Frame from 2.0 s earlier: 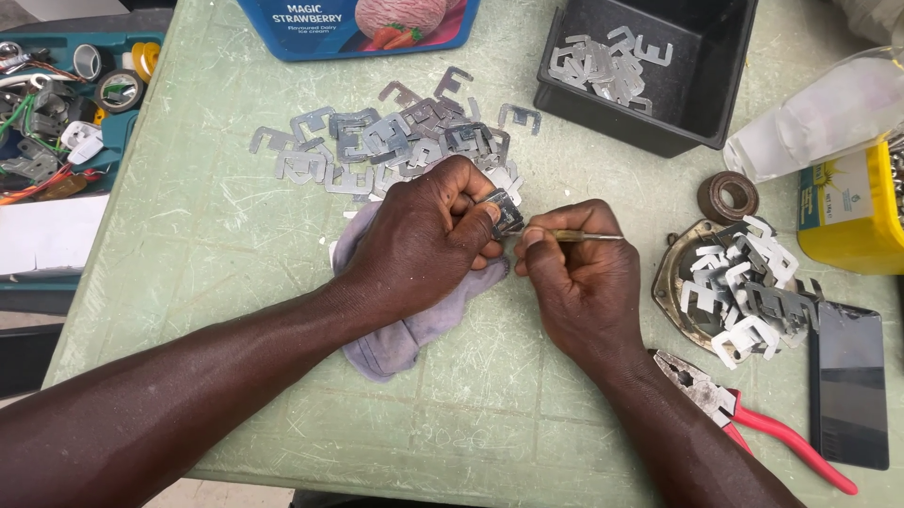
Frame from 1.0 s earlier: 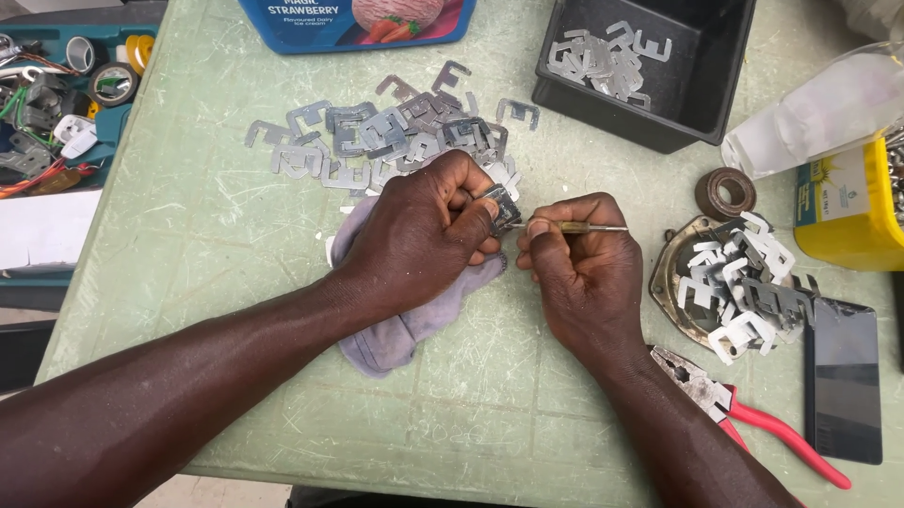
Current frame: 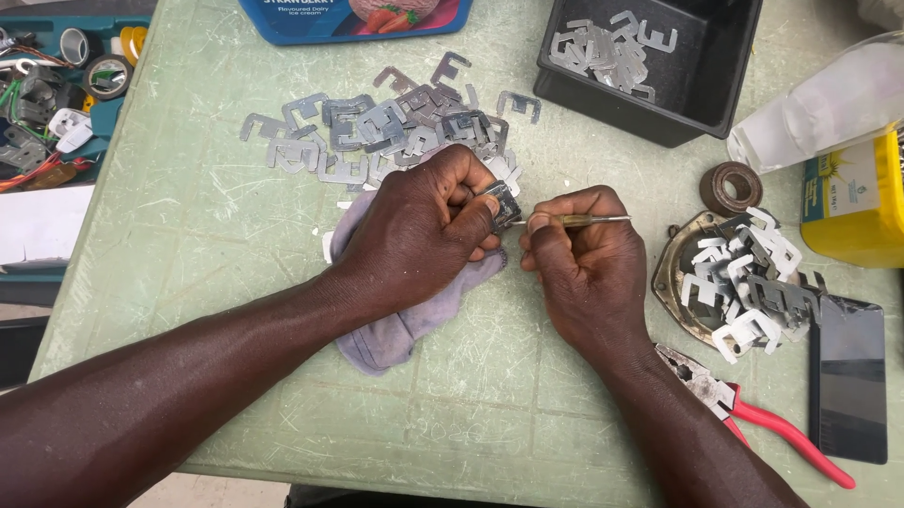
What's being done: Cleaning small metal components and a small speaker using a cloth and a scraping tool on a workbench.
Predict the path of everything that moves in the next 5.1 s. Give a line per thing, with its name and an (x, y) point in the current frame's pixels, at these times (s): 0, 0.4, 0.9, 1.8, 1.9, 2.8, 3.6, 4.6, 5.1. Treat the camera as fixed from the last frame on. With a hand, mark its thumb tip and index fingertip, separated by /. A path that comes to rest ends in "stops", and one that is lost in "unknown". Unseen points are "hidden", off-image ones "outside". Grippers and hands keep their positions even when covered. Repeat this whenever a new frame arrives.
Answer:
thin brass-handled scraping tool: (571, 220) (565, 225) (573, 222) (562, 228) (571, 225) (566, 226) (560, 227) (582, 223) (563, 237)

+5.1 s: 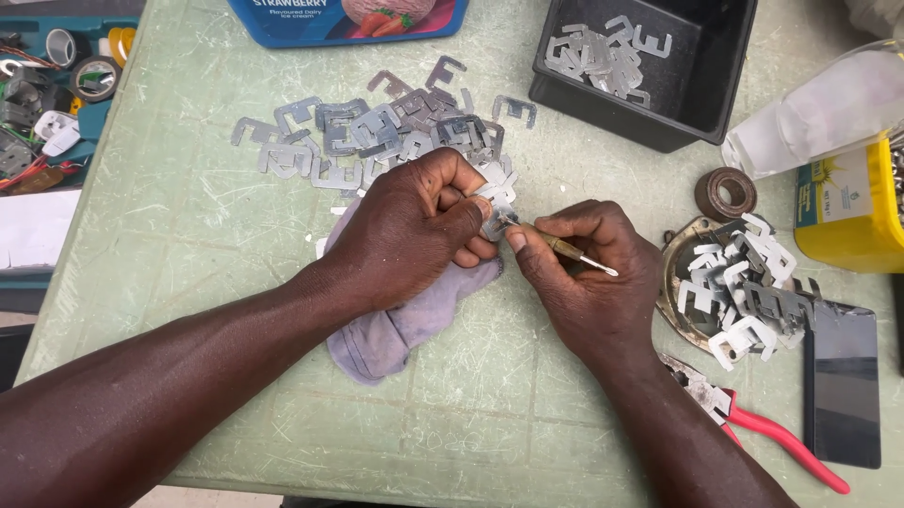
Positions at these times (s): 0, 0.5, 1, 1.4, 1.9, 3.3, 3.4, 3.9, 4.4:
thin brass-handled scraping tool: (561, 246) (561, 247) (552, 247) (550, 249) (549, 250) (566, 230) (572, 229) (577, 242) (545, 261)
left hand: (479, 208)/(491, 207) (479, 202)/(488, 202) (480, 205)/(485, 204) (483, 207)/(487, 208) (483, 209)/(488, 209) (486, 213)/(502, 183) (484, 215)/(503, 185) (480, 219)/(504, 191) (480, 226)/(514, 203)
right hand: (529, 232)/(558, 228) (532, 237)/(546, 228) (521, 234)/(534, 230) (522, 234)/(532, 229) (518, 237)/(532, 235) (527, 220)/(531, 198) (534, 219)/(536, 200) (551, 219)/(550, 205) (533, 241)/(514, 230)

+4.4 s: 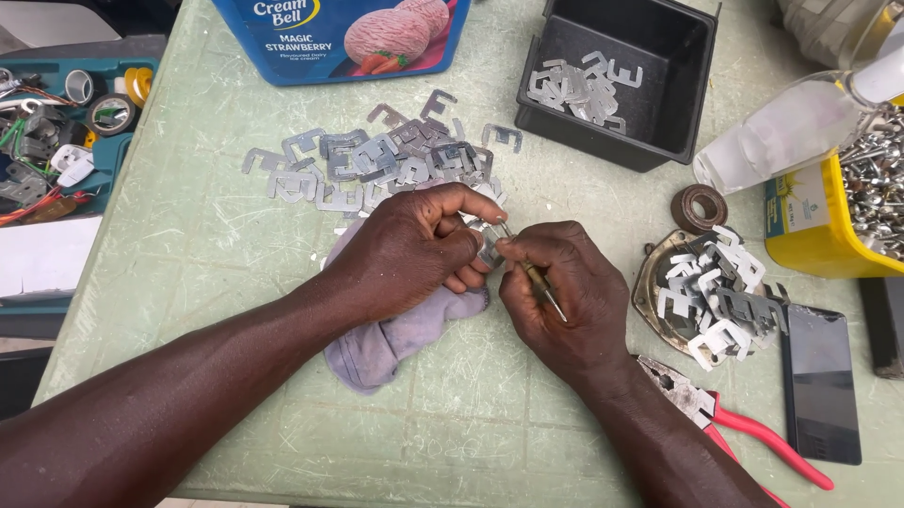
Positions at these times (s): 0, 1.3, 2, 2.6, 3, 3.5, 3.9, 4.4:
thin brass-handled scraping tool: (534, 274) (547, 247) (559, 254) (544, 266) (539, 267) (539, 262) (552, 262) (550, 258)
right hand: (522, 256)/(504, 246) (513, 247)/(518, 224) (538, 238)/(536, 221) (515, 254)/(524, 244) (513, 253)/(521, 247) (512, 249)/(520, 240) (522, 250)/(529, 237) (522, 248)/(522, 237)

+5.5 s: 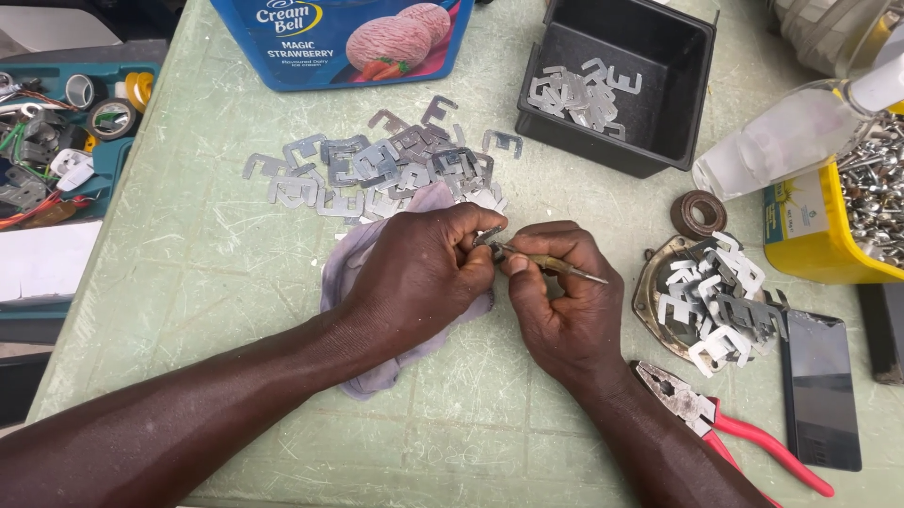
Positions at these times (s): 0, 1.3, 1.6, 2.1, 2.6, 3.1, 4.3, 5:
right hand: (522, 250)/(521, 243) (516, 251)/(522, 245) (520, 251)/(525, 246) (522, 252)/(527, 249) (520, 249)/(524, 239) (512, 253)/(513, 248) (512, 265)/(511, 252) (508, 262)/(507, 254)

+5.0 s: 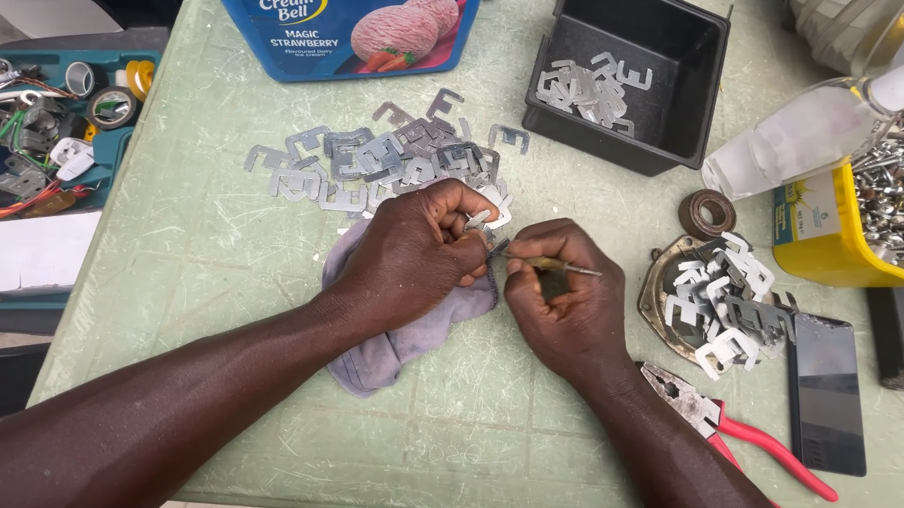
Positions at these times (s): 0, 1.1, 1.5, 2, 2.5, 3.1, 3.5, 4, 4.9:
thin brass-handled scraping tool: (548, 264) (560, 255) (561, 254) (588, 250) (559, 252) (566, 256) (564, 247) (558, 234) (562, 235)
small E-shaped metal plates: (487, 238) (497, 241) (501, 244) (520, 242) (502, 229) (492, 256) stops
left hand: (473, 242)/(492, 220) (477, 248)/(504, 217) (483, 259)/(520, 196) (496, 260)/(510, 238) (478, 241)/(491, 233) (475, 246)/(493, 243) (478, 245)/(494, 254) (480, 247)/(493, 260) (480, 246)/(486, 262)
right hand: (514, 259)/(513, 251) (528, 237)/(531, 227) (530, 243)/(542, 226) (547, 235)/(563, 225) (525, 248)/(534, 229) (539, 263)/(529, 253) (542, 248)/(532, 248) (541, 246)/(537, 233) (541, 244)/(535, 237)

